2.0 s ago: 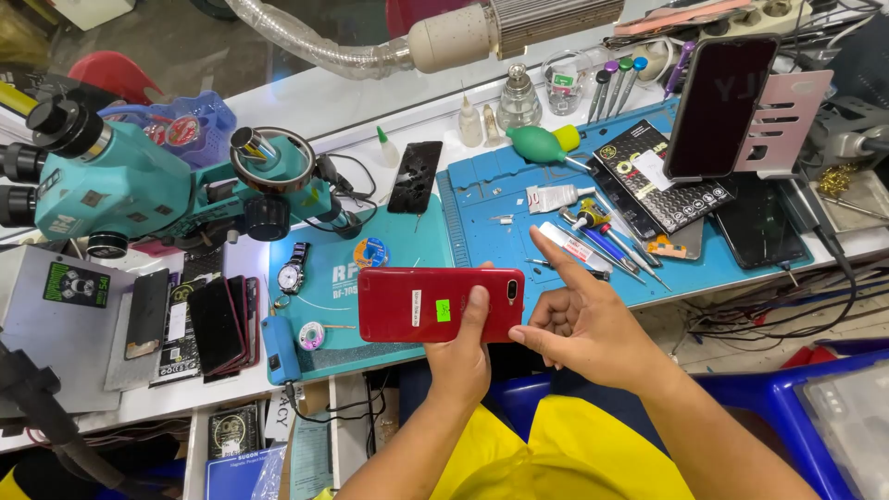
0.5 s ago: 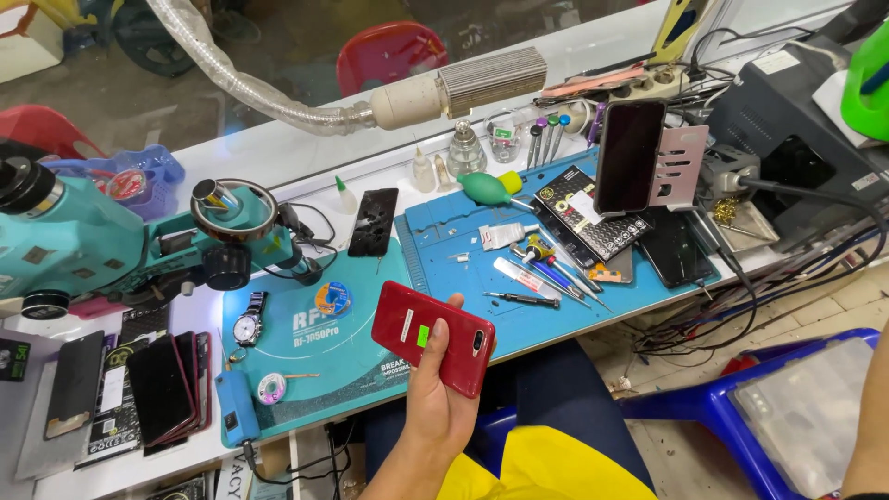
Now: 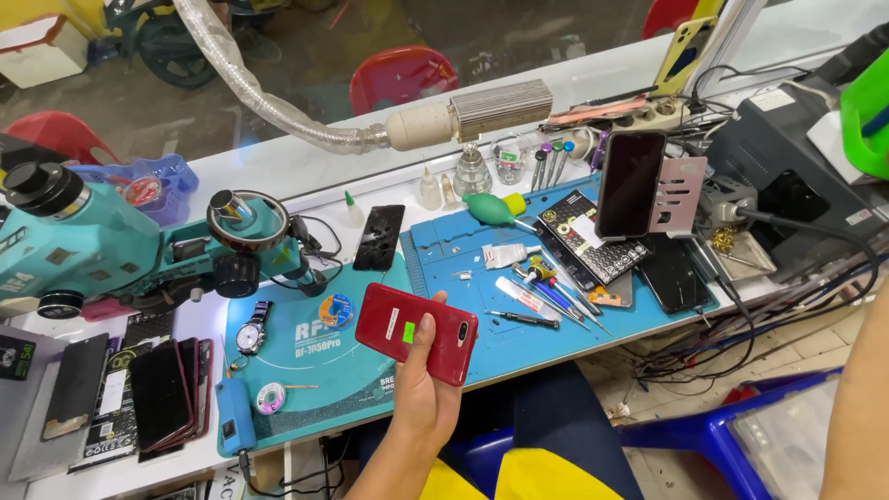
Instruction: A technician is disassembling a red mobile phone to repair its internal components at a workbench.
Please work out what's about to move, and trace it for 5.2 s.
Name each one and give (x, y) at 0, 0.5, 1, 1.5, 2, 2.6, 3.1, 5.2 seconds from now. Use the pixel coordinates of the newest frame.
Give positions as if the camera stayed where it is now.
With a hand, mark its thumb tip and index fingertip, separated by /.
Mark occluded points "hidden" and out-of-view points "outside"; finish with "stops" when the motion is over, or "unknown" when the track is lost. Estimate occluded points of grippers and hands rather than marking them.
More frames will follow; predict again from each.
red mobile phone: (415, 333) (396, 322) (397, 339) (386, 374) (401, 407) (394, 369) (407, 360) (445, 345)
left hand: (424, 322)/(413, 303) (407, 307)/(392, 291) (424, 326)/(402, 308) (421, 352)/(391, 335) (438, 375)/(431, 348) (405, 360)/(409, 324) (401, 351)/(417, 323) (459, 330)/(461, 313)

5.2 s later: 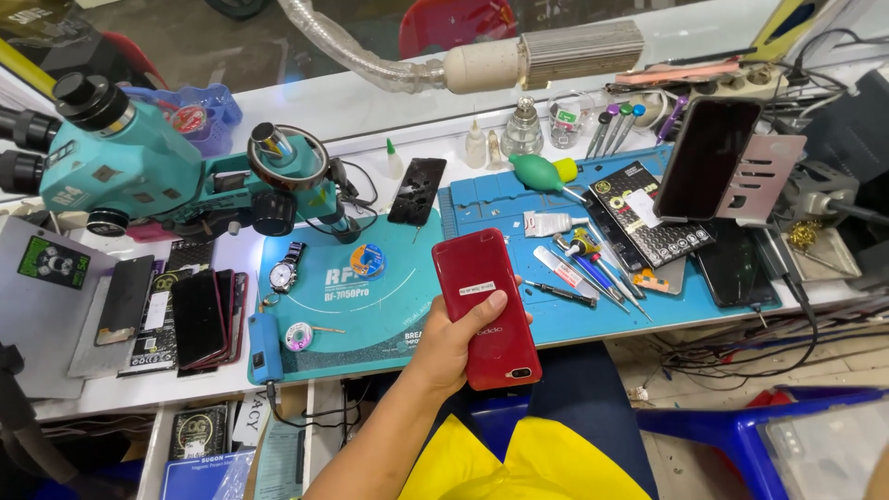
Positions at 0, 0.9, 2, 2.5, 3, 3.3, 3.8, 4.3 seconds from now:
red mobile phone: (486, 308) (497, 324) (503, 320) (487, 321) (498, 328) (513, 337) (501, 336) (529, 427)
left hand: (504, 295)/(506, 277) (502, 307)/(512, 298) (484, 306)/(505, 285) (495, 300)/(499, 290) (504, 299)/(507, 289) (531, 318)/(525, 309) (521, 322)/(519, 310) (511, 444)/(553, 445)

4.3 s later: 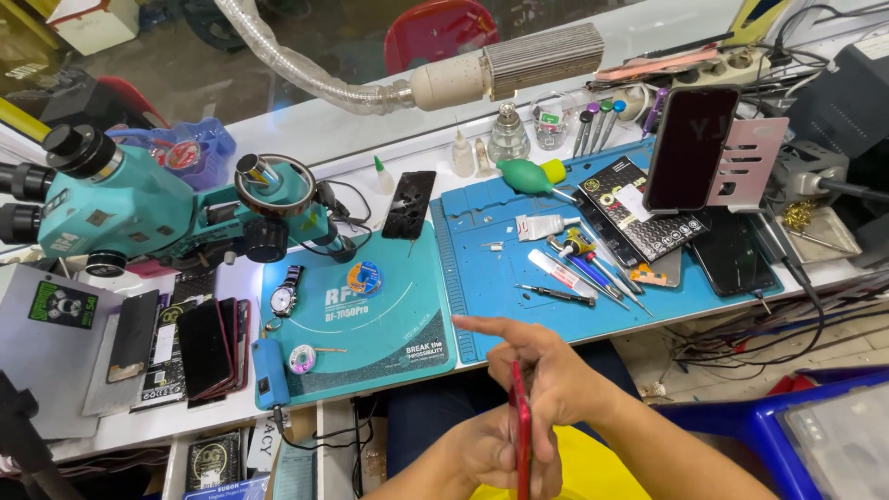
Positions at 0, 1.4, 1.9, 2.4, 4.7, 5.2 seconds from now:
red mobile phone: (522, 431) (453, 286) (441, 282) (455, 284) (460, 326) (457, 323)
left hand: (510, 449)/(551, 445) (474, 294)/(448, 273) (459, 292)/(436, 267) (479, 298)/(451, 266) (461, 313)/(461, 306) (459, 307)/(458, 301)

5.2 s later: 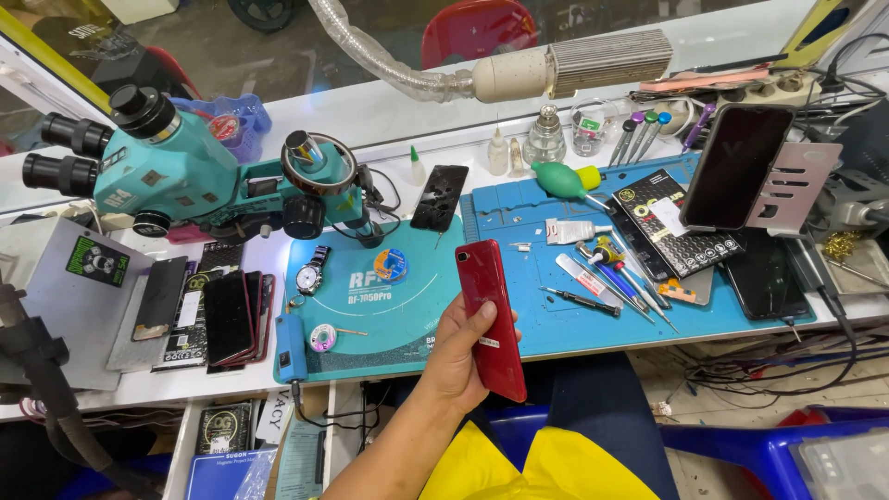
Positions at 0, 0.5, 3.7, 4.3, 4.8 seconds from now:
red mobile phone: (490, 319) (480, 311) (484, 310) (513, 327) (534, 377)
left hand: (495, 304)/(492, 298) (492, 299)/(484, 290) (489, 293)/(489, 282) (521, 320)/(510, 294) (535, 359)/(552, 328)

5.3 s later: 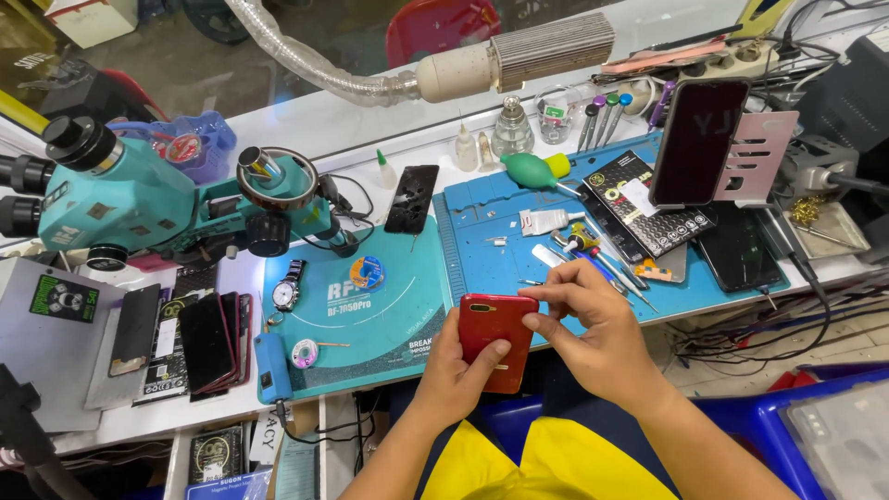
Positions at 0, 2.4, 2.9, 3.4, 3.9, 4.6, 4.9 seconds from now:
red mobile phone: (496, 343) (450, 267) (472, 285) (492, 311) (506, 305) (470, 283) (522, 332)
left hand: (505, 339)/(497, 308) (485, 275)/(443, 238) (505, 310)/(462, 261) (524, 338)/(488, 275) (518, 321)/(506, 285) (427, 293)/(446, 269) (507, 337)/(527, 337)
right hand: (531, 317)/(523, 292) (820, 188)/(801, 192) (546, 337)/(533, 243) (541, 362)/(530, 250) (516, 355)/(491, 294) (551, 321)/(559, 268) (575, 296)/(516, 305)

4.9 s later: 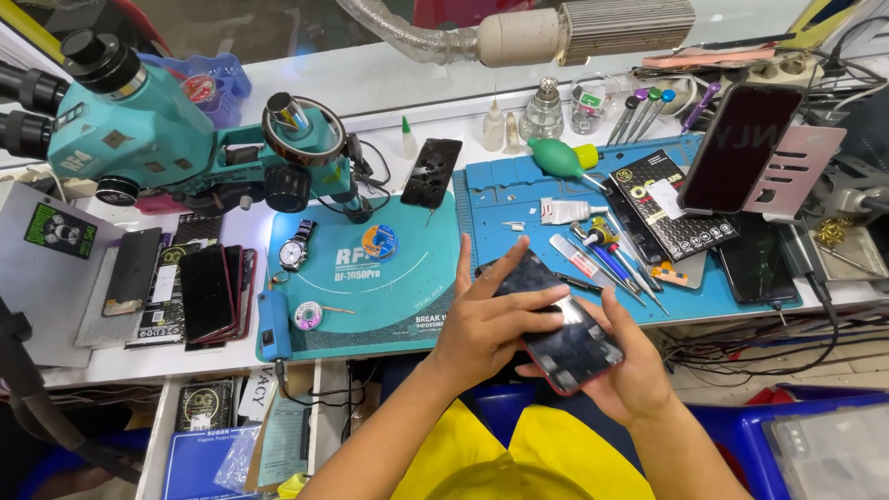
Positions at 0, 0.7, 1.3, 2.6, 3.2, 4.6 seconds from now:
red mobile phone: (549, 319) (533, 323) (551, 321) (502, 291) (501, 288) (568, 352)
black cable: hidden hidden hidden (856, 342) (759, 394) (774, 427)
left hand: (539, 323)/(559, 325) (492, 269)/(511, 286) (556, 307)/(557, 274) (513, 279)/(521, 260) (517, 284)/(524, 256) (586, 360)/(610, 332)
right hand: (606, 289)/(538, 293) (550, 339)/(532, 311) (666, 369)/(630, 371) (858, 333)/(851, 344) (757, 393)/(751, 396) outside

